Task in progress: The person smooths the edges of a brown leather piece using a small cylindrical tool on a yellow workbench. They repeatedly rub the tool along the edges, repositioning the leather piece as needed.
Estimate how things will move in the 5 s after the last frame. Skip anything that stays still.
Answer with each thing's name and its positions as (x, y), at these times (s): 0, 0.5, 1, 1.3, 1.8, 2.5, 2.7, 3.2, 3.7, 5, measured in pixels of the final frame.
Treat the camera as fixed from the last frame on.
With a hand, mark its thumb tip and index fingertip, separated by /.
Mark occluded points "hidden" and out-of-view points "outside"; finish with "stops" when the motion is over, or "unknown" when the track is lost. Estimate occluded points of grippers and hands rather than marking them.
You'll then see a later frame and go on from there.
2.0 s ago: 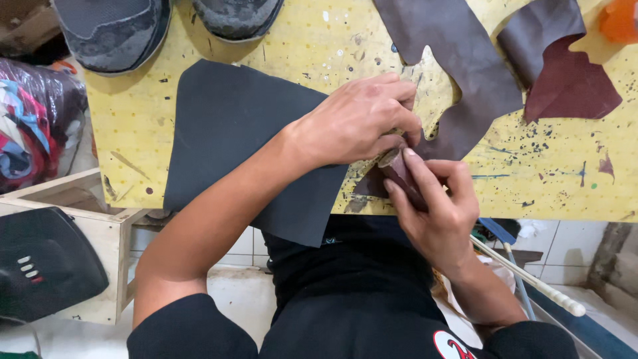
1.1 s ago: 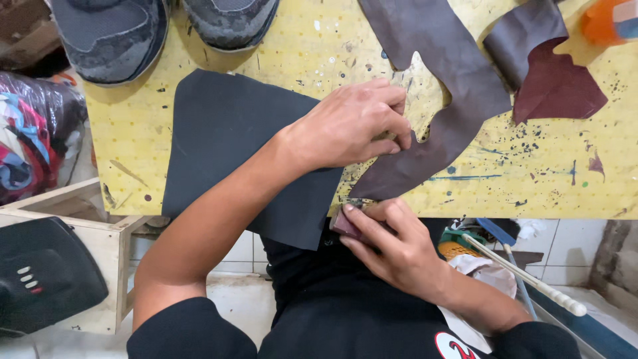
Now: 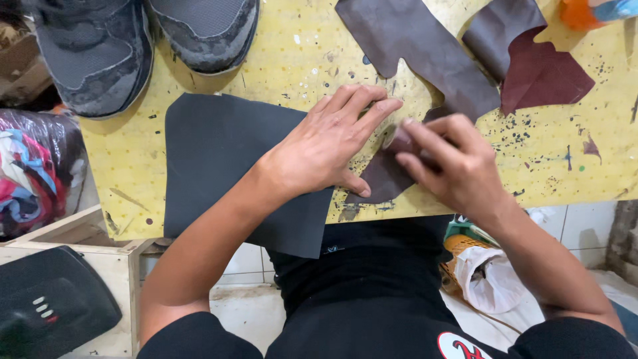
small brown cylindrical sanding tool: (407, 146) (400, 158) (438, 155) (437, 163) (385, 196) (393, 184) (401, 178) (439, 154) (414, 174) (415, 166)
long curved brown leather piece: (464, 88) (464, 87) (469, 88) (469, 91) (468, 90) (467, 90) (468, 90) (470, 90) (468, 91) (449, 107)
left hand: (364, 198)/(397, 104) (364, 198)/(398, 101) (356, 206)/(407, 134) (355, 210)/(408, 132) (352, 205)/(408, 130) (354, 206)/(406, 129) (352, 207)/(408, 130) (355, 208)/(410, 128) (351, 207)/(408, 129) (402, 218)/(398, 186)
right hand: (401, 153)/(407, 122) (394, 173)/(401, 136) (431, 156)/(447, 129) (429, 164)/(446, 135) (381, 204)/(391, 175) (395, 186)/(410, 157) (394, 188)/(412, 158) (431, 157)/(450, 130) (405, 182)/(423, 153) (409, 177)/(414, 144)

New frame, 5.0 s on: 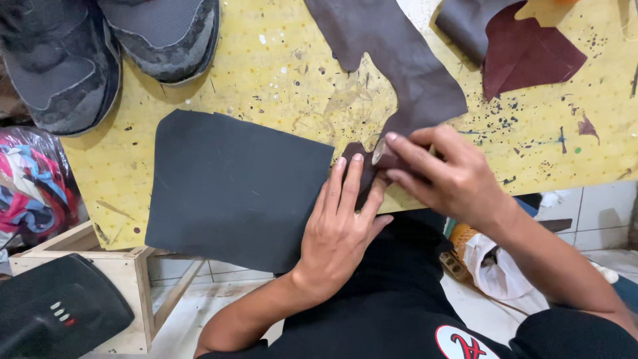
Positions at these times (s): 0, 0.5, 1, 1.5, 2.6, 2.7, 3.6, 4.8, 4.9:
small brown cylindrical sanding tool: (394, 160) (415, 131) (438, 121) (435, 123) (427, 127) (465, 98) (436, 154) (410, 158) (424, 130)
long curved brown leather piece: (427, 95) (427, 88) (425, 89) (424, 91) (426, 90) (421, 92) (425, 123) (423, 126) (409, 160)
left hand: (388, 212)/(380, 181) (398, 214)/(382, 170) (389, 210)/(387, 170) (382, 213)/(386, 171) (356, 212)/(389, 183) (353, 216)/(387, 186) (382, 203)/(402, 181) (410, 216)/(390, 183) (407, 215)/(391, 182)
right hand: (389, 171)/(390, 138) (412, 142)/(417, 106) (432, 127)/(448, 95) (429, 134)/(444, 99) (421, 142)/(430, 103) (455, 99)/(474, 67) (432, 170)/(442, 136) (405, 168)/(409, 137) (419, 146)/(428, 106)

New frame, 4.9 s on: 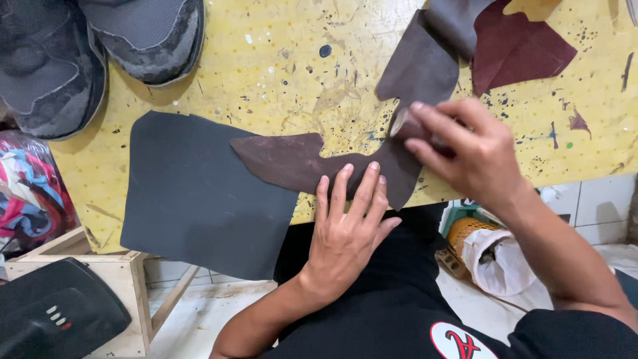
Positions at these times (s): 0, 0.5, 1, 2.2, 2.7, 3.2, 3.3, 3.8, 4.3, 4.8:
small brown cylindrical sanding tool: (414, 130) (400, 157) (435, 103) (441, 111) (394, 179) (429, 134) (394, 182) (448, 106) (432, 146) (419, 113)
long curved brown leather piece: (400, 160) (410, 120) (403, 152) (404, 149) (405, 143) (398, 152) (406, 145) (402, 148) (398, 171) (407, 169)
left hand: (398, 216)/(381, 182) (396, 211)/(381, 186) (392, 210)/(381, 181) (383, 210)/(394, 186) (370, 212)/(392, 200) (383, 221)/(398, 196) (377, 226)/(388, 199) (392, 224)/(391, 191) (405, 224)/(378, 186) (420, 187)/(402, 138)
right hand: (410, 145)/(417, 106) (395, 168)/(398, 135) (426, 106)/(438, 77) (434, 118)/(447, 87) (392, 196)/(394, 164) (419, 145)/(439, 110) (391, 198)/(392, 166) (441, 111)/(454, 80) (425, 159)/(435, 123) (412, 114)/(419, 85)

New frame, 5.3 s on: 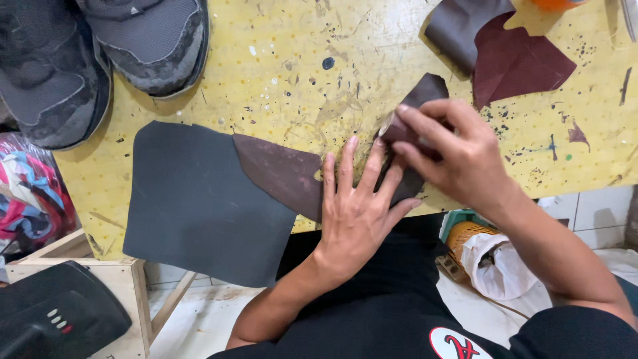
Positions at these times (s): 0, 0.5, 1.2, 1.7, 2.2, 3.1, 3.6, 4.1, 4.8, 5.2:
small brown cylindrical sanding tool: (405, 133) (456, 74) (452, 80) (423, 110) (405, 142) (391, 147) (402, 137) (391, 161) (392, 150) (395, 137)
long curved brown leather piece: (409, 182) (412, 176) (411, 174) (409, 180) (391, 198) (380, 203) (385, 197) (380, 202) (386, 198) (387, 197)
left hand: (421, 198)/(401, 154) (420, 199)/(405, 149) (417, 198)/(405, 149) (416, 228)/(401, 168) (380, 103)/(394, 68) (405, 104)/(408, 67) (402, 101)/(407, 68) (405, 104)/(404, 68) (404, 104)/(406, 62) (400, 96)/(407, 58)
right hand: (397, 145)/(404, 108) (446, 74)/(465, 41) (438, 79)/(458, 46) (414, 115)/(428, 80) (396, 144)/(403, 113) (385, 153)/(395, 123) (395, 140)/(407, 108) (384, 168)/(389, 138) (386, 157)/(394, 124) (386, 139)/(396, 107)

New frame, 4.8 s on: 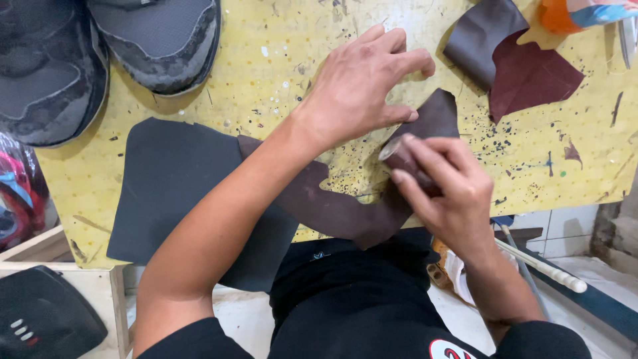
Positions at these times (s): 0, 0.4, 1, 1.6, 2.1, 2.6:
small brown cylindrical sanding tool: (405, 162) (408, 149) (425, 157) (427, 155) (463, 139) (433, 157)
left hand: (415, 116)/(422, 75) (412, 107)/(424, 70) (394, 145)/(429, 106) (390, 148)/(432, 113) (398, 177)/(448, 100) (397, 176)/(447, 99)
right hand: (397, 169)/(408, 136) (397, 150)/(412, 119) (420, 163)/(430, 129) (420, 162)/(434, 130) (453, 139)/(471, 113) (426, 166)/(439, 135)

